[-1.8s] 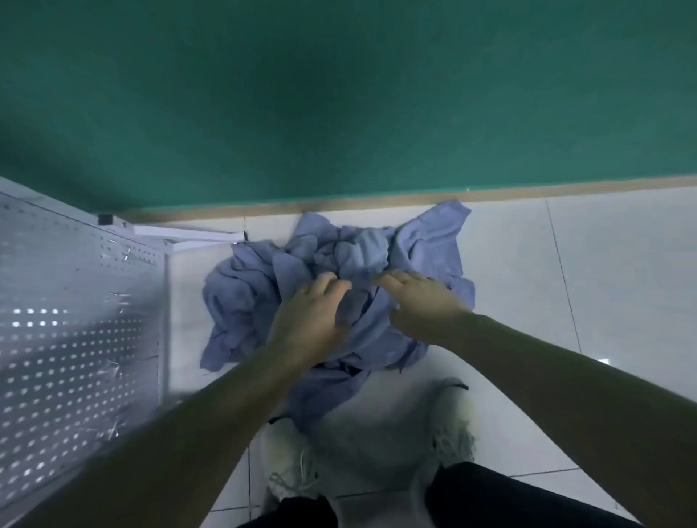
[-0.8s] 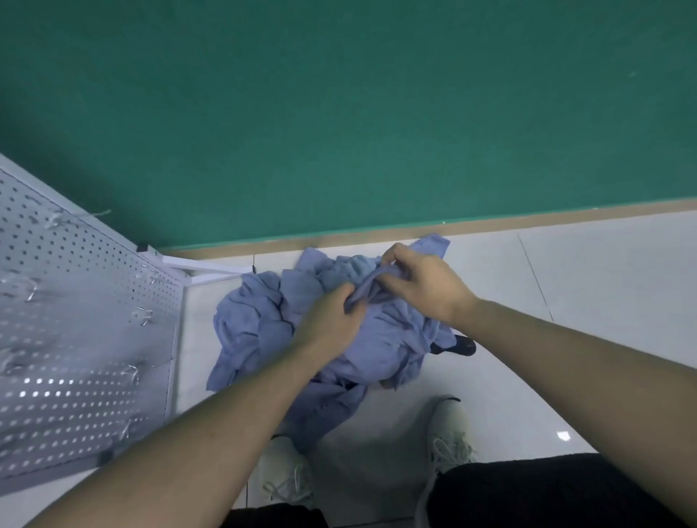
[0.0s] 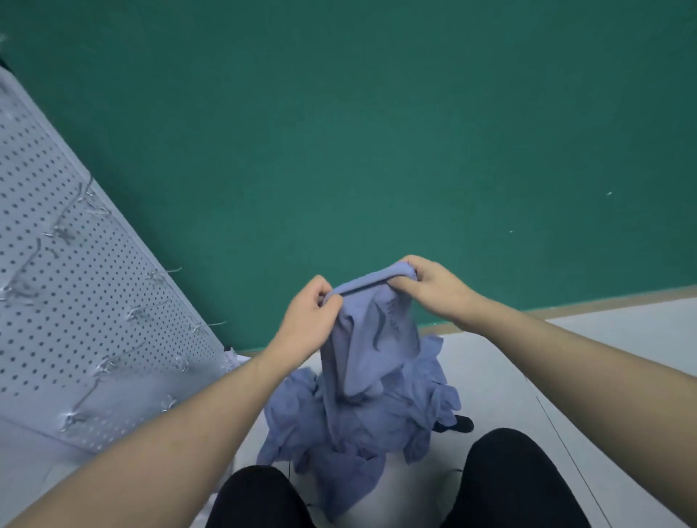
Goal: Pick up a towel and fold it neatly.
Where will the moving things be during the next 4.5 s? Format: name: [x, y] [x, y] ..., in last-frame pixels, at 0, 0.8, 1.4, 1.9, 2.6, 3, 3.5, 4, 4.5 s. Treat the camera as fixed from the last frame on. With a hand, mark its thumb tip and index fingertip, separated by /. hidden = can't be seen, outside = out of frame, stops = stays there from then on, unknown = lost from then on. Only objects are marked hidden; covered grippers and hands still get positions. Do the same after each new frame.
lavender-blue towel: [368, 337] [417, 339] [326, 356] [353, 362] [352, 365] [350, 364] [346, 356] [346, 359] [342, 362]
left hand: [334, 299]/[329, 304] [339, 216]/[348, 219] [268, 249]/[268, 257] [334, 299]/[336, 306] [344, 308]/[355, 303] [338, 306]/[347, 298] [341, 291]/[344, 303] [338, 285]/[341, 294] [327, 282]/[335, 288]
right hand: [390, 279]/[390, 282] [392, 287]/[416, 280] [431, 271]/[455, 278] [361, 291]/[375, 298] [344, 303]/[342, 308] [346, 303]/[333, 305] [348, 309]/[361, 294] [365, 307]/[378, 295] [366, 317]/[393, 316]

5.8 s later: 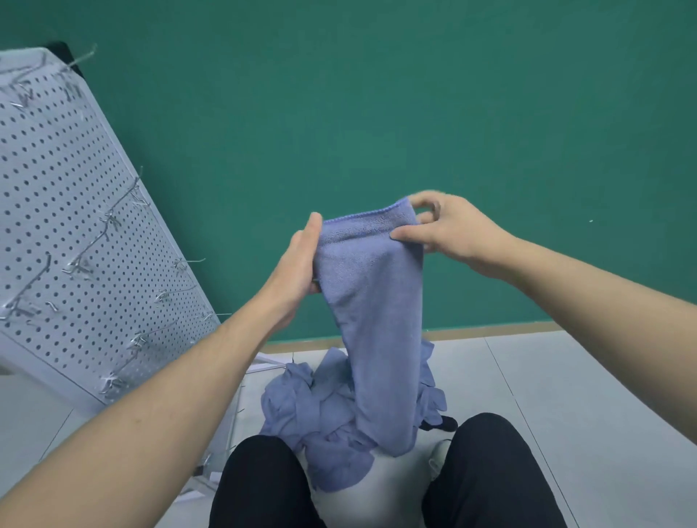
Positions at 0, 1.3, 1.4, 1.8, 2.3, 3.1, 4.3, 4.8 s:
lavender-blue towel: [379, 316] [393, 340] [385, 343] [359, 351] [407, 332] [359, 332] [373, 354] [383, 355]
left hand: [324, 215]/[339, 236] [369, 278]/[357, 243] [362, 272]/[350, 244] [333, 280]/[329, 270] [362, 284]/[343, 250] [345, 283]/[337, 266] [359, 298]/[358, 260] [362, 314]/[370, 301]
right hand: [392, 235]/[395, 218] [398, 254]/[389, 245] [392, 286]/[384, 275] [405, 288]/[372, 288] [399, 264]/[394, 252] [389, 295]/[369, 281] [394, 292]/[386, 273] [409, 287]/[384, 277]

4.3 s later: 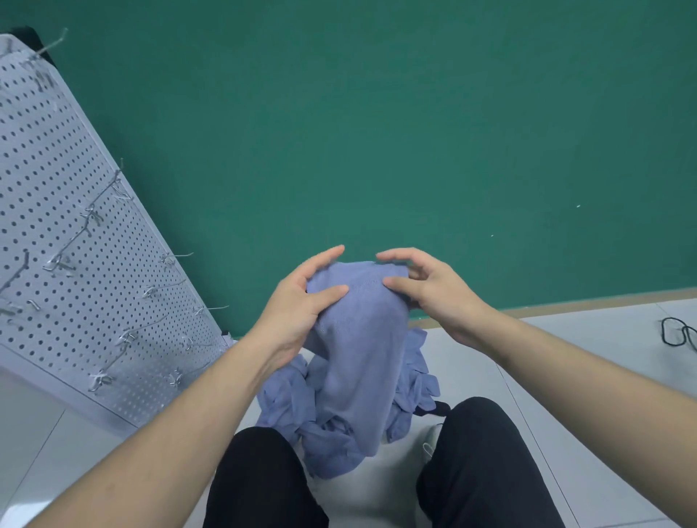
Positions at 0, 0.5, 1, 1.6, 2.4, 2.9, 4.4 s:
lavender-blue towel: [363, 343] [373, 343] [356, 345] [374, 344] [369, 329] [366, 332] [370, 324]
left hand: [348, 288]/[345, 249] [351, 303]/[359, 290] [350, 294]/[358, 264] [347, 314]/[355, 290] [349, 280]/[345, 280] [345, 257]/[345, 269] [340, 267]/[357, 272]
right hand: [382, 280]/[374, 262] [398, 275]/[373, 266] [389, 277]/[393, 275] [388, 310]/[377, 288] [391, 267]/[388, 281] [382, 262]/[375, 262] [357, 271]/[354, 269]

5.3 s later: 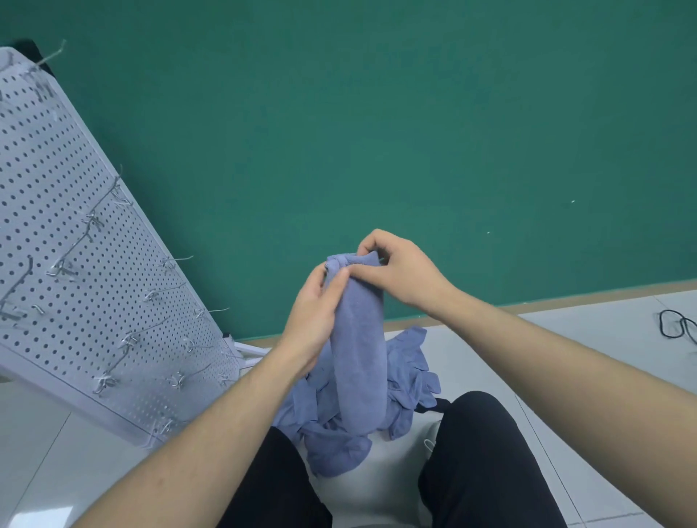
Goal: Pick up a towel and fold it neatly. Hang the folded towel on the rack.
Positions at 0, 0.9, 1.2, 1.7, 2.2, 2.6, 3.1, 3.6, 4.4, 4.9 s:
lavender-blue towel: [358, 337] [308, 300] [273, 289] [256, 251] [229, 203] [203, 164] [148, 107] [76, 37] [61, 67] [75, 76]
left hand: [346, 267]/[354, 264] [292, 231]/[294, 226] [227, 244]/[248, 251] [223, 261]/[202, 262] [237, 175]/[234, 191] [197, 130]/[201, 143] [129, 82]/[125, 82] [42, 18]/[34, 17] [20, 54]/[1, 46] [100, 110]/[56, 77]
right hand: [346, 267]/[361, 263] [306, 280]/[318, 269] [279, 294]/[280, 290] [275, 235]/[255, 216] [246, 179]/[237, 163] [229, 177]/[217, 134] [176, 79]/[160, 74] [91, 2]/outside [70, 43]/[56, 51] [104, 102]/[112, 101]

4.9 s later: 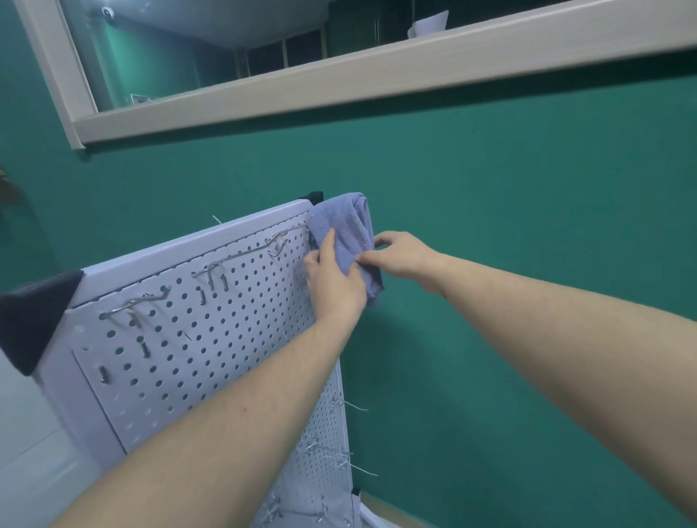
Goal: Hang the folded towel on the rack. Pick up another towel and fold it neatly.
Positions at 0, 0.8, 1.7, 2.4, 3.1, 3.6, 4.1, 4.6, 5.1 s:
lavender-blue towel: [348, 234] [353, 257] hidden hidden hidden hidden hidden hidden hidden
left hand: [352, 260]/[329, 227] [462, 451]/[467, 457] outside outside outside outside outside outside outside
right hand: [359, 255]/[364, 251] [554, 466]/[550, 446] outside outside outside outside outside outside outside

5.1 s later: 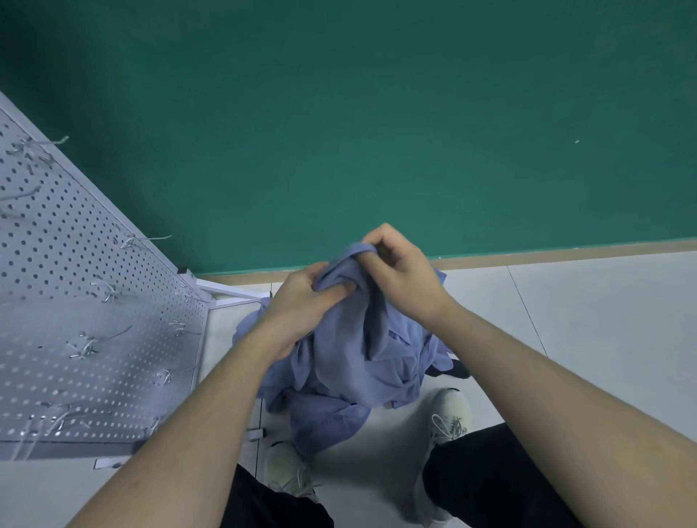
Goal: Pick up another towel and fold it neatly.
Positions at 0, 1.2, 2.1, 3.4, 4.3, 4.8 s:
lavender-blue towel: [354, 327] [373, 302] [364, 318] [355, 335] [345, 301] [363, 277]
left hand: [348, 281]/[351, 275] [301, 279]/[308, 280] [291, 264]/[287, 267] [335, 254]/[341, 250] [298, 240]/[311, 242] [287, 210]/[298, 208]
right hand: [359, 252]/[359, 255] [427, 203]/[426, 216] [425, 242]/[437, 246] [349, 272]/[322, 260] [365, 276]/[377, 274] [390, 207]/[414, 203]

